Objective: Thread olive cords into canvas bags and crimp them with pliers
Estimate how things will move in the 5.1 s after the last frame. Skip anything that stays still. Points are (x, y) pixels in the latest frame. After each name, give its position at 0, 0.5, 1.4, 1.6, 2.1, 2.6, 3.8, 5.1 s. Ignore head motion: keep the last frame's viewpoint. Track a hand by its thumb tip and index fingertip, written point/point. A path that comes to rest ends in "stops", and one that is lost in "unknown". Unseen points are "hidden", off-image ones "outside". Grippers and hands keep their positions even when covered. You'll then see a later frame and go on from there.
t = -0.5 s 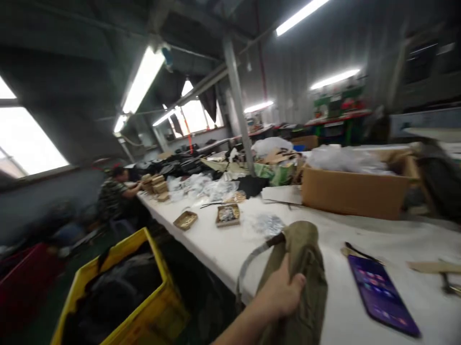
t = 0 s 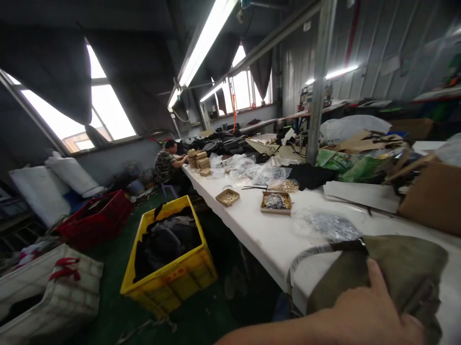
olive canvas bag: (382, 287) (370, 312) (396, 327) (392, 324) (395, 327) (399, 325) outside (403, 316)
left hand: (430, 335)/(370, 264) (434, 321)/(397, 273) (439, 309)/(425, 288) (442, 308)/(419, 284) (444, 306)/(432, 292) (450, 321)/(412, 291) outside/(439, 311) (418, 344)/(400, 306)

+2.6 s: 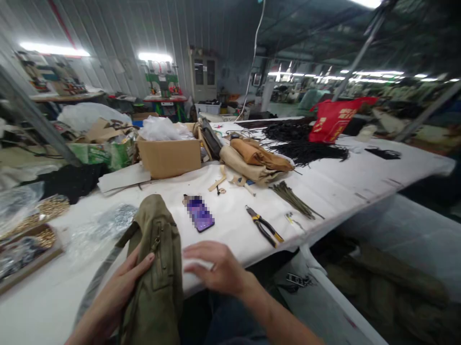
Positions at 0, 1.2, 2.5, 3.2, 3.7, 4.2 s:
olive canvas bag: (153, 278) (159, 291) (163, 258) (162, 273) (158, 275) (155, 284)
yellow and black pliers: (262, 224) (183, 250) (191, 250) (194, 257) (196, 263) (193, 273)
left hand: (160, 250)/(157, 240) (171, 265)/(166, 240) (169, 269)/(162, 251) (177, 264)/(167, 246) (183, 265)/(172, 244) (179, 273)/(174, 247)
right hand: (195, 268)/(191, 256) (179, 257)/(180, 253) (192, 262)/(184, 254) unknown

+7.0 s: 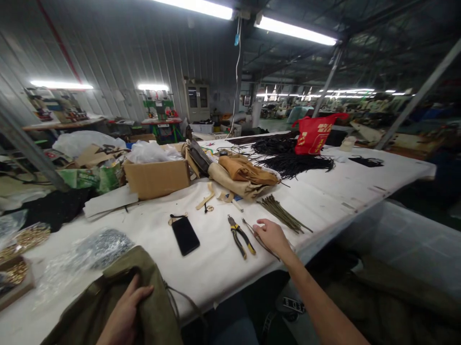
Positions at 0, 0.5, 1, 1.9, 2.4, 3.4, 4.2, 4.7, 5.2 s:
olive canvas bag: (119, 307) (128, 316) outside outside outside outside outside outside outside
olive cord: (183, 296) (189, 312) (184, 312) hidden hidden hidden hidden hidden hidden
olive cord: (261, 241) (260, 247) (255, 235) (172, 283) (208, 264) (196, 261) (191, 264) outside hidden
left hand: (147, 282)/(137, 275) (160, 286)/(157, 271) (160, 265)/(162, 270) (141, 260)/(142, 255) (161, 272)/(158, 281) (170, 291)/(180, 276) (183, 285)/(179, 269) unknown
right hand: (257, 225)/(258, 223) (253, 230)/(243, 234) (258, 217)/(257, 219) (145, 312)/(145, 317) (181, 283)/(185, 275) (171, 284)/(176, 277) (176, 294)/(176, 293) (174, 327)/(164, 323) (223, 255)/(233, 242)

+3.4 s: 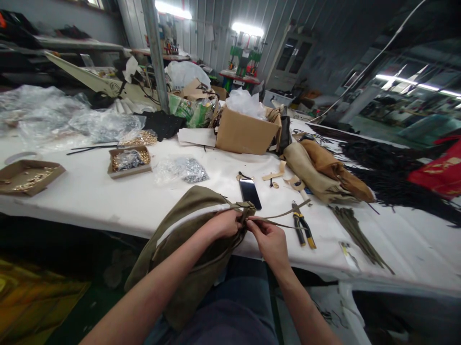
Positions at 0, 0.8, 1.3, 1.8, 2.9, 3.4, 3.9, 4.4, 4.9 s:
yellow and black pliers: (302, 225) (302, 225) (302, 225) (301, 222) (253, 270) (253, 271) (252, 264) stops
olive cord: (275, 218) (270, 218) (237, 277) hidden hidden hidden hidden hidden hidden
right hand: (249, 222)/(248, 220) (251, 230)/(247, 229) (249, 250)/(242, 242) (289, 228)/(301, 224) (259, 263)/(246, 271) (259, 264)/(245, 271) (250, 264)/(243, 277) (253, 262)/(243, 263) (254, 261)/(244, 267)

